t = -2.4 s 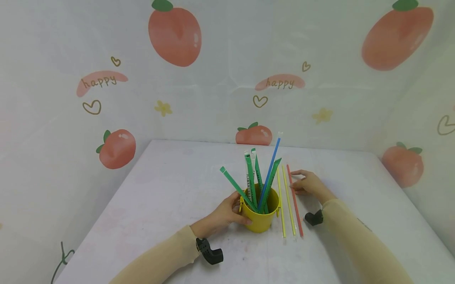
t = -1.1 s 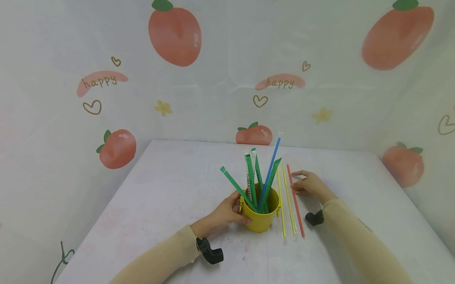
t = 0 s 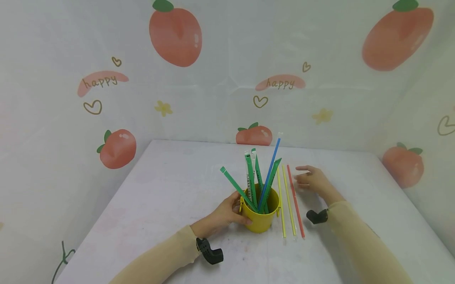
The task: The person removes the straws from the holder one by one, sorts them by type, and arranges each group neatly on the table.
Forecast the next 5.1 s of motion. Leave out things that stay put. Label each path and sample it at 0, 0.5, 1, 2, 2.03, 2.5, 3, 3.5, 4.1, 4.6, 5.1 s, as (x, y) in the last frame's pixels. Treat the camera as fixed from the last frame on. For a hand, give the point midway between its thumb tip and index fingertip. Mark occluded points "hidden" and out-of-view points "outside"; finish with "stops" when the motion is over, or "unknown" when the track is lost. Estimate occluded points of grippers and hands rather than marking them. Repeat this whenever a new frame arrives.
green wrapped straw: (270, 183) (270, 183) (270, 183) (270, 183) (270, 183) (269, 185) (269, 185) (270, 185) (274, 179) (278, 174) (278, 176)
right hand: (294, 173) (293, 155) (289, 156) (273, 175) (273, 175) (271, 177) (271, 178) (273, 176) (279, 168) (283, 162) (281, 165)

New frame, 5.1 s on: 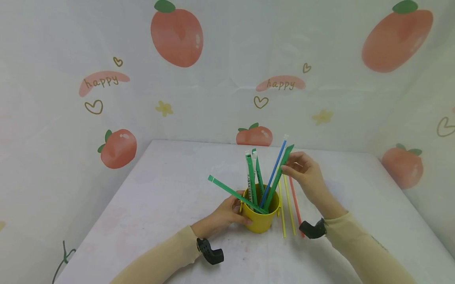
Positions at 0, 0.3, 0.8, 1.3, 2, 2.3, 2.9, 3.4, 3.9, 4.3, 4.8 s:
green wrapped straw: (278, 177) (277, 178) (278, 177) (272, 185) (272, 186) (274, 186) (279, 187) (285, 182) (294, 172) (301, 162) (308, 159)
right hand: (282, 165) (282, 166) (282, 165) (274, 172) (274, 175) (277, 176) (286, 176) (293, 172) (304, 160) (315, 146) (320, 137)

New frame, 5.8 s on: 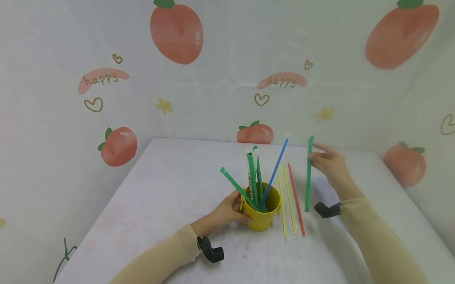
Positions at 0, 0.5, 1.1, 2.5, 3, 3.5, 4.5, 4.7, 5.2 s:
green wrapped straw: (309, 174) (305, 183) (303, 190) (302, 194) stops
right hand: (309, 150) (303, 161) (300, 170) (297, 176) (298, 176) (299, 176) (299, 176) (300, 175) (303, 164)

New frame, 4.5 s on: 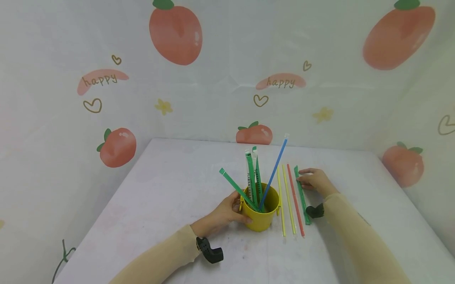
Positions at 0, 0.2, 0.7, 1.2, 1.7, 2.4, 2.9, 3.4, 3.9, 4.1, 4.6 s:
blue straw: (273, 174) (273, 174) (273, 174) (273, 174) (273, 174) (273, 174) (274, 173) (278, 169) (286, 162) (288, 160) (308, 148)
right hand: (298, 176) (299, 176) (302, 164) (302, 148) (292, 147) (276, 156) (278, 155) (284, 146) (295, 137) (299, 134) (326, 120)

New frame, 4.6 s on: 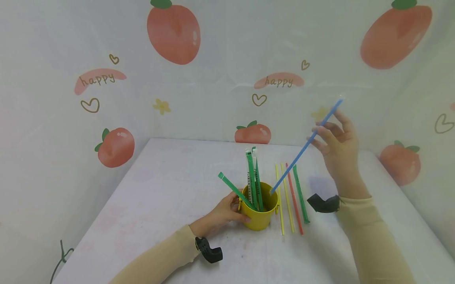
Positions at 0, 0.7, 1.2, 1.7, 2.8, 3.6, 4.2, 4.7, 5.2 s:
blue straw: (306, 147) (319, 150) (318, 158) (317, 167) (313, 191) (310, 198) stops
right hand: (324, 119) (336, 122) (329, 131) (322, 141) (309, 165) (304, 174) stops

